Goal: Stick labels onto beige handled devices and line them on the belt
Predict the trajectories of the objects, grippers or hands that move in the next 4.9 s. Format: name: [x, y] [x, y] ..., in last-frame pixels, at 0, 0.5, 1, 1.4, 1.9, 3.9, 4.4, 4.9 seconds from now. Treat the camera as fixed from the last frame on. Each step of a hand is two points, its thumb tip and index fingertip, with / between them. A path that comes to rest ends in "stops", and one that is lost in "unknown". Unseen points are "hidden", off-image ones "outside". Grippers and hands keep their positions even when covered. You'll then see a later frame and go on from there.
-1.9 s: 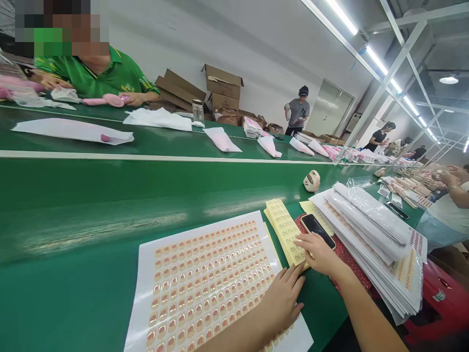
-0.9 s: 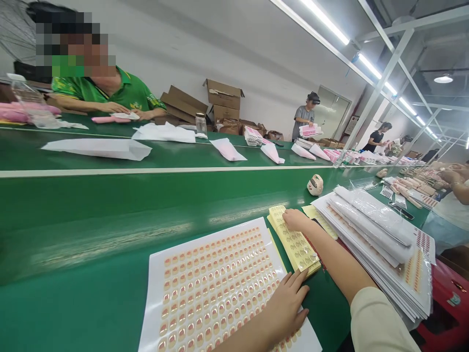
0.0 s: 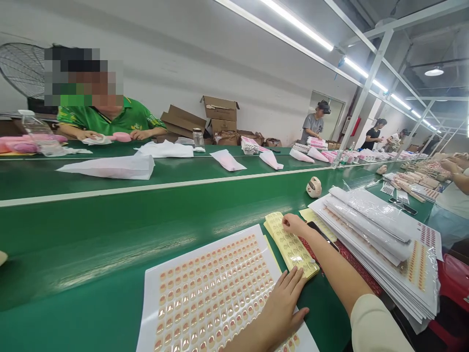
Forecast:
beige handled device: hidden hidden hidden hidden hidden [40, 248] [206, 255] [181, 308]
left hand: [304, 312]/[309, 279] [297, 302]/[306, 283] [295, 305]/[308, 285] [294, 304]/[308, 284] [296, 304]/[309, 284] [63, 257]/outside [213, 266]/[192, 253] unknown
right hand: [285, 226]/[283, 228] [311, 248]/[308, 249] [317, 259]/[314, 262] [316, 261]/[312, 263] [315, 258]/[313, 262] unknown

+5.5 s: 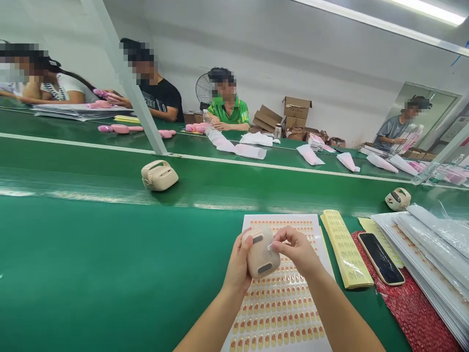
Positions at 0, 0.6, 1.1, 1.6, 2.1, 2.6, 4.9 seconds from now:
beige handled device: [261, 252] [261, 254] [260, 252] [258, 252] [254, 248] [250, 244] [165, 259]
white sheet of orange stickers: [280, 286] [280, 286] [280, 286] [280, 286] [280, 286] [280, 286] [275, 277]
right hand: [270, 245]/[275, 246] [266, 248]/[270, 250] [266, 248]/[268, 249] [277, 246]/[276, 248] [370, 267]/[370, 272] [346, 261]/[344, 255] [308, 226]/[300, 236]

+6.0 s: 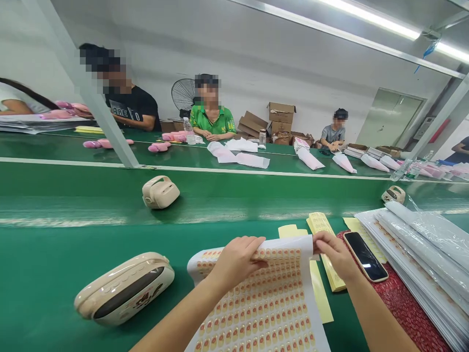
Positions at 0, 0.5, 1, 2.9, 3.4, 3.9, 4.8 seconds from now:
white sheet of orange stickers: [256, 301] [256, 311] [258, 312] [299, 291] [261, 291] [264, 290] [268, 291]
right hand: [311, 244]/[305, 241] [291, 255]/[289, 250] [291, 261]/[292, 255] [271, 256]/[271, 262] [298, 252]/[308, 258] [303, 224]/[316, 229] [295, 233]/[295, 223]

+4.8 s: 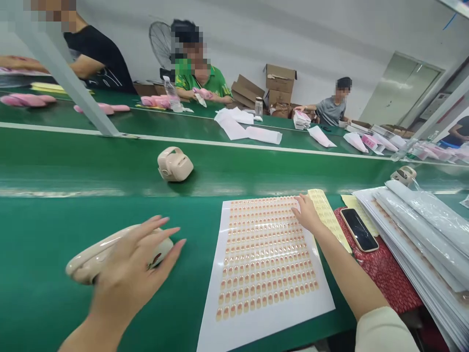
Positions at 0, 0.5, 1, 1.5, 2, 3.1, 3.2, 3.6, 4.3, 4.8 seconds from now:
beige handled device: [117, 254] [172, 249] [218, 245] [255, 241] [237, 236] [229, 235] [228, 235] [231, 236] [231, 240] [255, 251]
right hand: [294, 209]/[294, 199] [318, 304]/[305, 276] [285, 283]/[281, 253] [283, 226]/[266, 225] [297, 202]/[296, 203] [247, 228]/[252, 234] [248, 229]/[252, 235] [245, 233]/[252, 220] [295, 202]/[293, 200] [258, 231]/[262, 234]

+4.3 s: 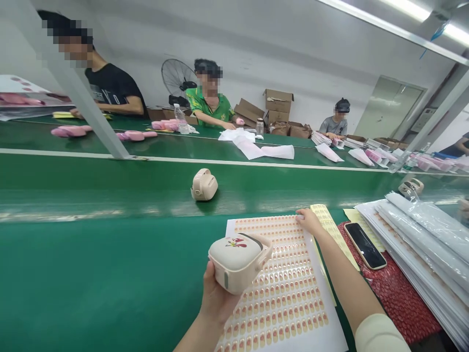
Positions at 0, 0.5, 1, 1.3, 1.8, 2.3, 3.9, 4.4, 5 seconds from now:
beige handled device: [238, 260] [262, 272] [263, 272] [263, 272] [264, 272] [264, 256] [307, 188] stops
beige handled device: [204, 185] [204, 185] [204, 185] [204, 185] [204, 185] [204, 185] hidden hidden [256, 227]
left hand: [209, 262]/[224, 241] [268, 294]/[253, 250] [270, 293]/[259, 250] [269, 293]/[258, 252] [266, 292]/[260, 255] [252, 281]/[238, 244] unknown
right hand: [299, 217]/[297, 215] [265, 250]/[269, 252] [265, 261]/[268, 266] [267, 262]/[263, 269] [262, 273]/[259, 237] [273, 230]/[279, 232] [345, 267]/[342, 268] [346, 263]/[347, 266] [347, 259]/[347, 261]

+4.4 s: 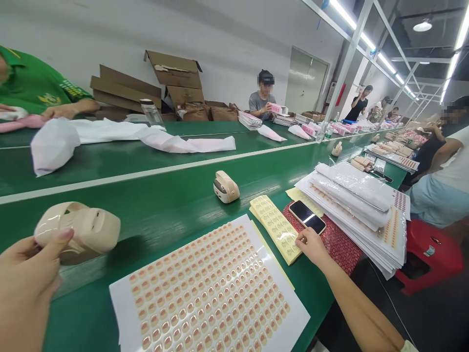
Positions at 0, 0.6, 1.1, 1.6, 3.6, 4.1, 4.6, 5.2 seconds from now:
beige handled device: hidden [130, 295] [169, 317] [176, 319] outside [171, 333] stops
right hand: [297, 241]/[299, 244] [298, 237]/[298, 239] [298, 233]/[299, 236] [298, 237]/[298, 239] [201, 263]/[221, 263] [197, 273]/[213, 269] [171, 322]/[189, 313] [179, 319]/[186, 318]

